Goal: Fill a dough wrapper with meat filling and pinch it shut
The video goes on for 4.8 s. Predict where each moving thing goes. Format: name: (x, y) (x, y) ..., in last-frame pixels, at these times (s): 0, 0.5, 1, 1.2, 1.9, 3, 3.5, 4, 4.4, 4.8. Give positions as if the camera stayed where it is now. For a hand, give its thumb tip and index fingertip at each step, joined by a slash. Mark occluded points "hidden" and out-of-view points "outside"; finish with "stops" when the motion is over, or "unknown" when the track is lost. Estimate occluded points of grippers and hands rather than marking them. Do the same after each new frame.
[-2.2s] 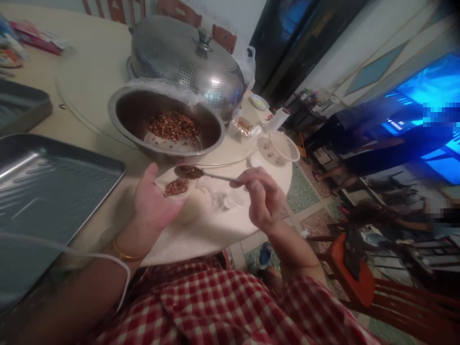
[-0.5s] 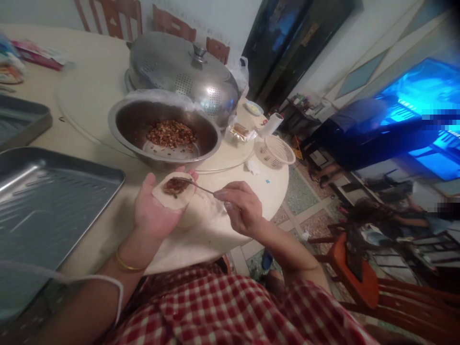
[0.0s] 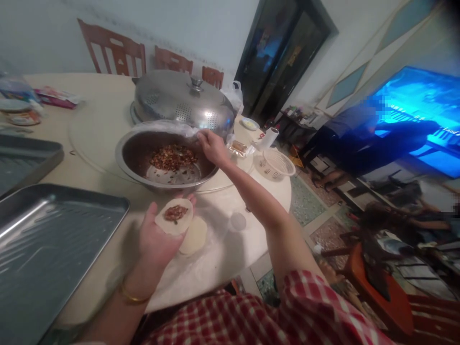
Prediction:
round dough wrapper with meat filling: (175, 216) (173, 219) (207, 246) (208, 248) (210, 242) (218, 239) (202, 239) (201, 234) stops
left hand: (157, 205)/(180, 196) (152, 206)/(179, 197) (194, 230)/(211, 221) (196, 233)/(214, 224) (194, 225)/(216, 216) (199, 221)/(218, 211) (187, 219)/(215, 208) (182, 218)/(213, 210) (180, 215)/(209, 207) (184, 215)/(211, 208)
right hand: (197, 133)/(194, 137) (211, 132)/(208, 129) (237, 224)/(236, 218) (237, 218)/(234, 216) (229, 271)/(221, 242) (224, 234)/(214, 225) (194, 277)/(191, 243) (198, 297)/(192, 251) (219, 282)/(213, 247) (240, 255)/(216, 247)

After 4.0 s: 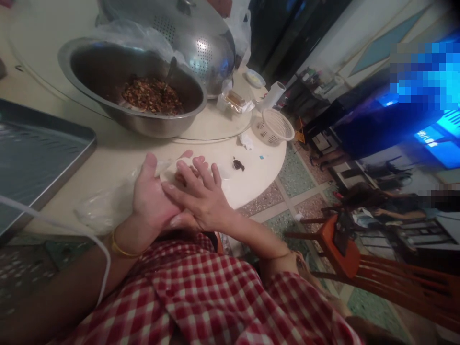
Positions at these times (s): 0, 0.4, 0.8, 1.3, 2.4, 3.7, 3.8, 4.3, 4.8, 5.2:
round dough wrapper with meat filling: (175, 175) (179, 177) (179, 177) (179, 177) (188, 183) (195, 197) (195, 197) (196, 193) (197, 191) (193, 195)
left hand: (152, 155)/(190, 153) (149, 150)/(186, 150) (153, 151)/(189, 153) (155, 151)/(189, 153) (178, 164)/(199, 161) (202, 188)/(199, 188) (203, 188)/(199, 187) (205, 184)/(203, 176) (199, 189)/(193, 186) (197, 193)/(189, 191)
right hand: (166, 227)/(163, 189) (187, 217)/(187, 188) (210, 195)/(190, 190) (212, 193)/(198, 184) (194, 202)/(184, 203) (201, 192)/(200, 188) (200, 191)/(202, 181) (200, 190)/(195, 187) (205, 184)/(199, 186) (200, 189)/(196, 188)

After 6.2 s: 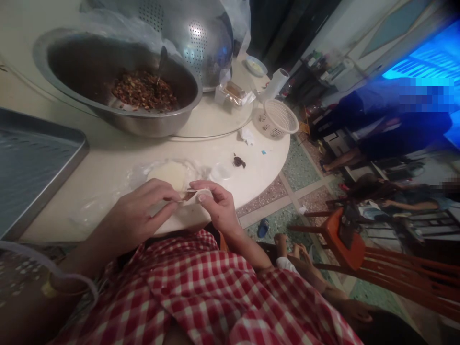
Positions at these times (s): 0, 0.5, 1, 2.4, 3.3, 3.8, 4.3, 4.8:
round dough wrapper with meat filling: (194, 197) (191, 200) (186, 202) (183, 202) (175, 200) (174, 203) (177, 198) (177, 198)
left hand: (173, 204)/(180, 203) (175, 206)/(180, 203) (175, 198)/(178, 196) (174, 195)/(173, 202) (166, 198)/(170, 201) (167, 198)/(165, 202) (170, 203)/(170, 196) (167, 199)/(169, 199)
right hand: (195, 196)/(193, 191) (192, 197)/(191, 194) (188, 205)/(187, 200) (178, 204)/(180, 202) (180, 199)/(172, 198) (171, 207)/(168, 200) (176, 198)/(175, 196) (178, 200)/(176, 194)

